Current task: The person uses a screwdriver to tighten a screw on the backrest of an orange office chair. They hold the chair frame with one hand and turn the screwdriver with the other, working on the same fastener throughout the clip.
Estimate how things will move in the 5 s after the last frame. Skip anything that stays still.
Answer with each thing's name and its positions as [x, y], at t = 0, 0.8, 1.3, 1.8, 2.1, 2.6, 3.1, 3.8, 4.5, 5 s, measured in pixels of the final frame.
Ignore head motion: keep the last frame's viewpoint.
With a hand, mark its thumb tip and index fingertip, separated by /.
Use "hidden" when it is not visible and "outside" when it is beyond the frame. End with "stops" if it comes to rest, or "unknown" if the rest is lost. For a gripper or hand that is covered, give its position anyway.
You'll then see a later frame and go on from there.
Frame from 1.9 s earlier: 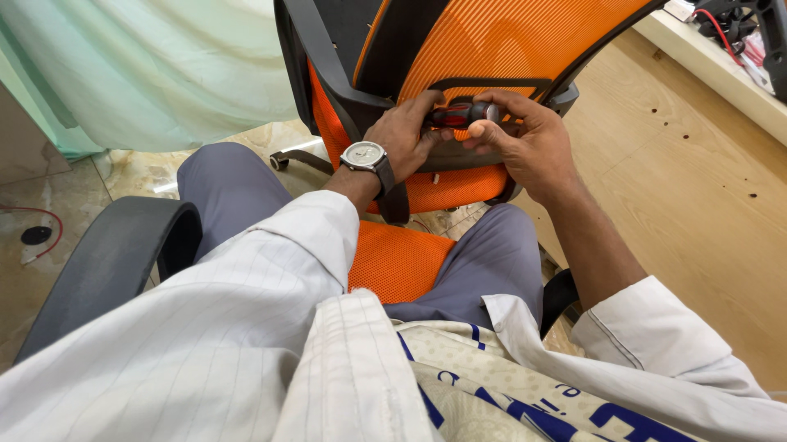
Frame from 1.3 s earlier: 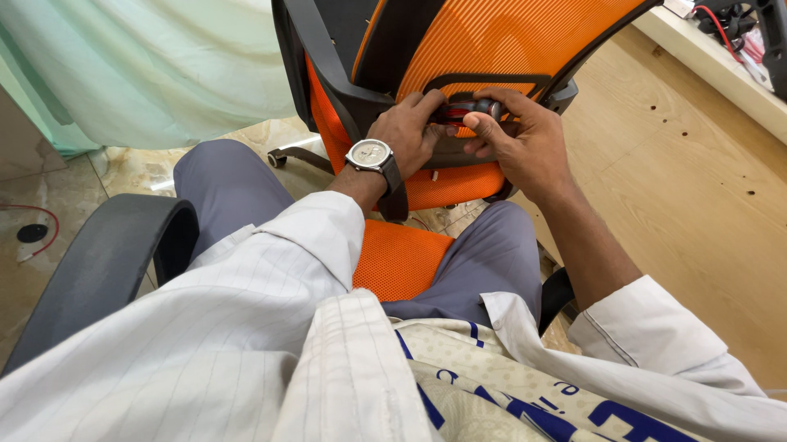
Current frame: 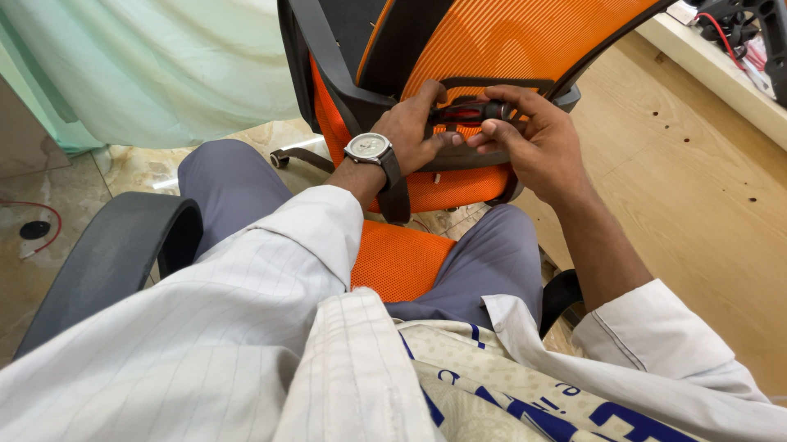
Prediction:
left hand: [456, 129]/[438, 101] [450, 124]/[438, 98] [450, 123]/[439, 102] [452, 123]/[440, 103] [449, 130]/[441, 108] [439, 128]/[432, 100] [444, 126]/[436, 102] [451, 130]/[439, 102] [457, 124]/[444, 111] [454, 116]/[437, 103]
right hand: [490, 122]/[487, 92] [495, 116]/[493, 76] [495, 116]/[486, 85] [495, 118]/[496, 79] [476, 122]/[481, 96] [481, 130]/[489, 95] [477, 126]/[490, 94] [491, 120]/[489, 90] [478, 134]/[483, 92] [497, 123]/[491, 87]

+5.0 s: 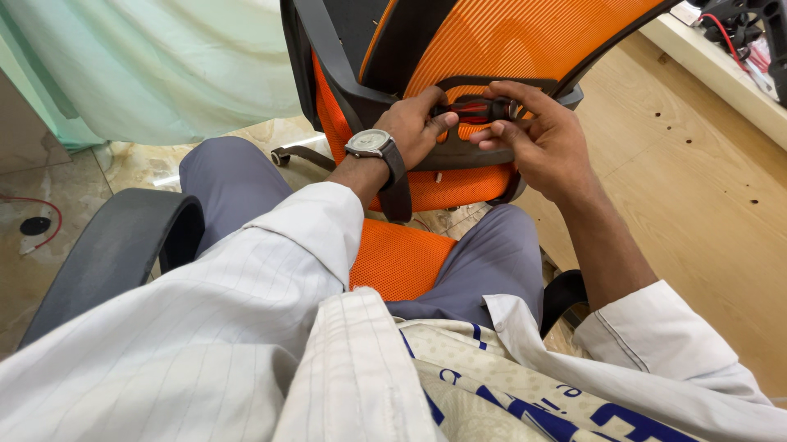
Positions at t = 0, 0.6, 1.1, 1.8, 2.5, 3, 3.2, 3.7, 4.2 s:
red and black screwdriver: [464, 110] [458, 112] [457, 112] [461, 110] [457, 114] [459, 115] [463, 119] [460, 121] [442, 109]
left hand: [458, 115]/[442, 102] [454, 128]/[444, 102] [448, 126]/[441, 97] [461, 123]/[445, 100] [452, 126]/[442, 103] [451, 131]/[443, 103] [453, 134]/[445, 105] [406, 133]/[427, 125] [397, 116]/[414, 115]
right hand: [502, 123]/[496, 87] [494, 128]/[488, 94] [489, 127]/[492, 94] [496, 124]/[494, 88] [488, 123]/[489, 90] [488, 121]/[493, 95] [493, 128]/[496, 98] [476, 129]/[486, 108] [452, 115]/[465, 96]

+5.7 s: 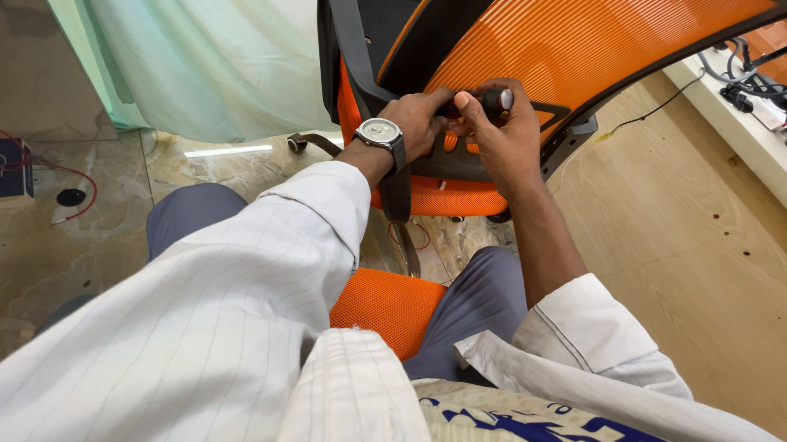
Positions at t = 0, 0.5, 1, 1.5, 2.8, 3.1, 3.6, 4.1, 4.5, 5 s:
right hand: [461, 97]/[476, 92] [457, 108]/[479, 97] [461, 117]/[486, 94] [457, 115]/[478, 96] [472, 120]/[481, 103] [485, 117]/[487, 81] [478, 113]/[484, 84] [474, 123]/[476, 88] [458, 113]/[475, 97] [466, 123]/[481, 100]

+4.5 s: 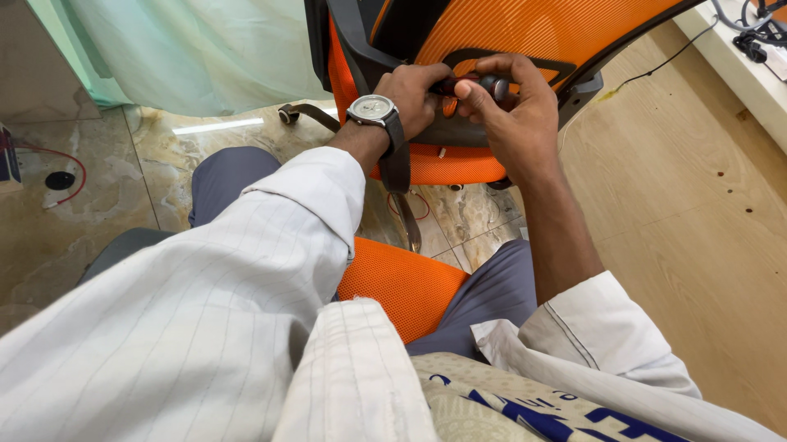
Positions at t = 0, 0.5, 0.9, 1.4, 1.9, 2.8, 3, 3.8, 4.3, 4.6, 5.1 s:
red and black screwdriver: [455, 86] [458, 87] [459, 89] [457, 95] [455, 99] [457, 113] [455, 107] [453, 107] [446, 144] [445, 146] [469, 123]
left hand: [434, 93]/[449, 75] [437, 95]/[451, 74] [440, 99]/[451, 78] [443, 100]/[450, 87] [443, 110]/[447, 88] [437, 113]/[447, 94] [435, 116]/[445, 97] [407, 105]/[402, 76] [397, 100]/[343, 70] [392, 90]/[340, 68] [403, 93]/[361, 80]
right hand: [459, 82]/[478, 63] [468, 93]/[484, 67] [475, 92]/[485, 78] [468, 94]/[477, 83] [470, 98]/[476, 95] [461, 127]/[459, 100] [457, 119]/[469, 101] [480, 105]/[478, 102] [455, 168]/[472, 156] [456, 168]/[468, 167] [451, 168]/[454, 152]

